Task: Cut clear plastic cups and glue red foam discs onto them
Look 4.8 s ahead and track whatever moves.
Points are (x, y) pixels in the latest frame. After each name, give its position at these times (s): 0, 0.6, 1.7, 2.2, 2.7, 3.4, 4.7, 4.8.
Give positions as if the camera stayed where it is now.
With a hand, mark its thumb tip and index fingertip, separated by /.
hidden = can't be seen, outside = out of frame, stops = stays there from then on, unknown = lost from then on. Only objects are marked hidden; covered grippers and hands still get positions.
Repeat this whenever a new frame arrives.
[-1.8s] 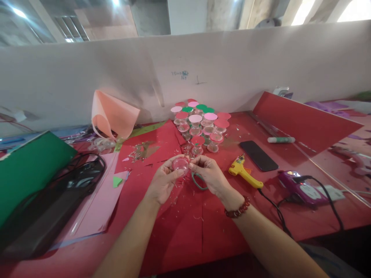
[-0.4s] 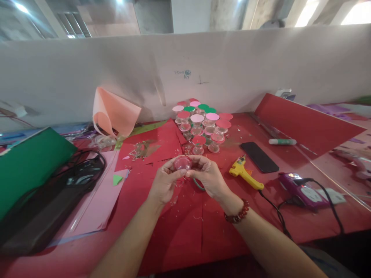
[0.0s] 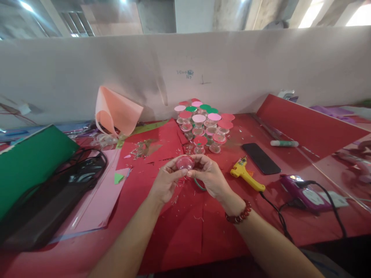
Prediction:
clear plastic cup piece with red foam disc: (185, 164) (185, 164) (186, 162) (185, 163) (186, 162) (186, 164) (183, 166) (182, 171)
right hand: (186, 174)/(189, 159) (187, 175)/(187, 158) (188, 171)/(191, 158) (187, 171)/(189, 159) (188, 171)/(192, 159) (186, 176)/(186, 160) (185, 177)/(187, 160) (186, 185)/(187, 163)

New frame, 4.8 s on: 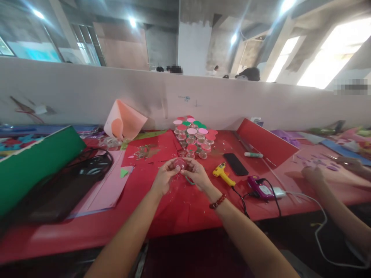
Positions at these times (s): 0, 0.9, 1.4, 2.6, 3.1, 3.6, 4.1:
clear plastic cup piece with red foam disc: (179, 164) (180, 180) (178, 172) (177, 159) stops
left hand: (182, 167)/(180, 160) (183, 180)/(179, 174) (173, 169)/(173, 165) (179, 160)/(176, 154) (176, 159)/(175, 153) (180, 160)/(178, 154) (176, 159)/(177, 154)
right hand: (181, 172)/(182, 160) (183, 184)/(186, 176) (187, 170)/(182, 167) (182, 160)/(183, 160) (181, 161)/(181, 160) (182, 159)/(183, 161) (203, 148)/(200, 153)

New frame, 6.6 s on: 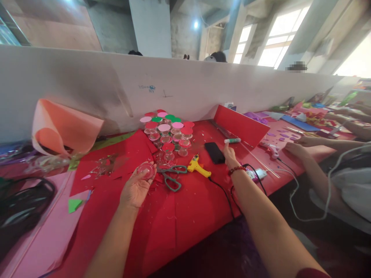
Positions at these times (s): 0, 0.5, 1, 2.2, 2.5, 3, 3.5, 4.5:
left hand: (147, 171)/(146, 163) (148, 171)/(146, 164) (148, 171)/(147, 164) (150, 171)/(148, 161) (150, 171)/(145, 161) (150, 172)/(145, 160) (149, 171)/(146, 161) (146, 171)/(138, 160)

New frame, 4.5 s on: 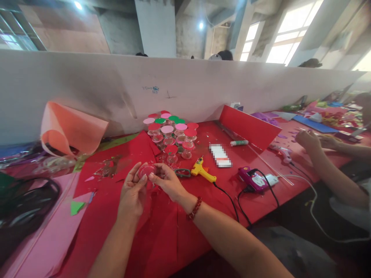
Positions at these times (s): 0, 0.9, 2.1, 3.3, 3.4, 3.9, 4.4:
left hand: (148, 175)/(139, 163) (151, 177)/(146, 162) (149, 177)/(144, 165) (146, 176)/(140, 165) (145, 175)/(140, 164) (150, 176)/(145, 163) (150, 176)/(149, 168)

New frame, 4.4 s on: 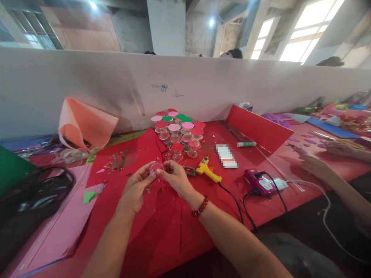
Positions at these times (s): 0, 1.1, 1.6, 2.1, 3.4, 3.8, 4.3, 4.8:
clear plastic cup piece with red foam disc: (156, 168) (148, 172) (148, 171) (154, 170) (152, 169) (155, 167) (155, 169) (156, 170)
left hand: (157, 172)/(156, 164) (147, 171)/(147, 165) (148, 171)/(148, 164) (150, 174)/(155, 165) (152, 172)/(153, 164) (151, 170)/(151, 167) (151, 171)/(149, 174) (149, 170)/(149, 171)
right hand: (156, 171)/(162, 168) (164, 166)/(164, 169) (159, 170)/(160, 170) (155, 174)/(156, 170) (155, 174)/(159, 167) (161, 166)/(161, 164) (156, 172)/(160, 166) (153, 178)/(157, 168)

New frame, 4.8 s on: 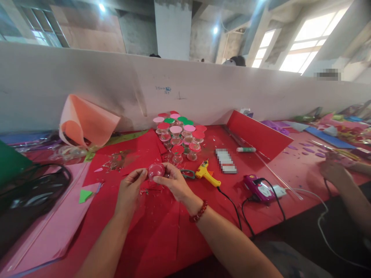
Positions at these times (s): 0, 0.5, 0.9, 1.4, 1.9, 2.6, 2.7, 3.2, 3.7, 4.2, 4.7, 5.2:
left hand: (149, 171)/(148, 172) (149, 173)/(147, 175) (150, 173)/(148, 176) (147, 174)/(148, 175) (153, 177)/(157, 167) (151, 172)/(155, 170) (152, 172)/(155, 169) (157, 180)/(157, 169) (154, 174)/(152, 163) (152, 175)/(153, 162) (155, 179)/(155, 164) (156, 178)/(156, 168)
right hand: (153, 179)/(157, 169) (150, 184)/(153, 172) (155, 178)/(158, 168) (163, 169)/(158, 168) (164, 169)/(151, 188) (163, 169)/(164, 176) (162, 169)/(165, 176) (164, 165)/(167, 177) (163, 168)/(161, 169) (153, 184)/(145, 169) (156, 174)/(150, 170) (154, 176)/(150, 168)

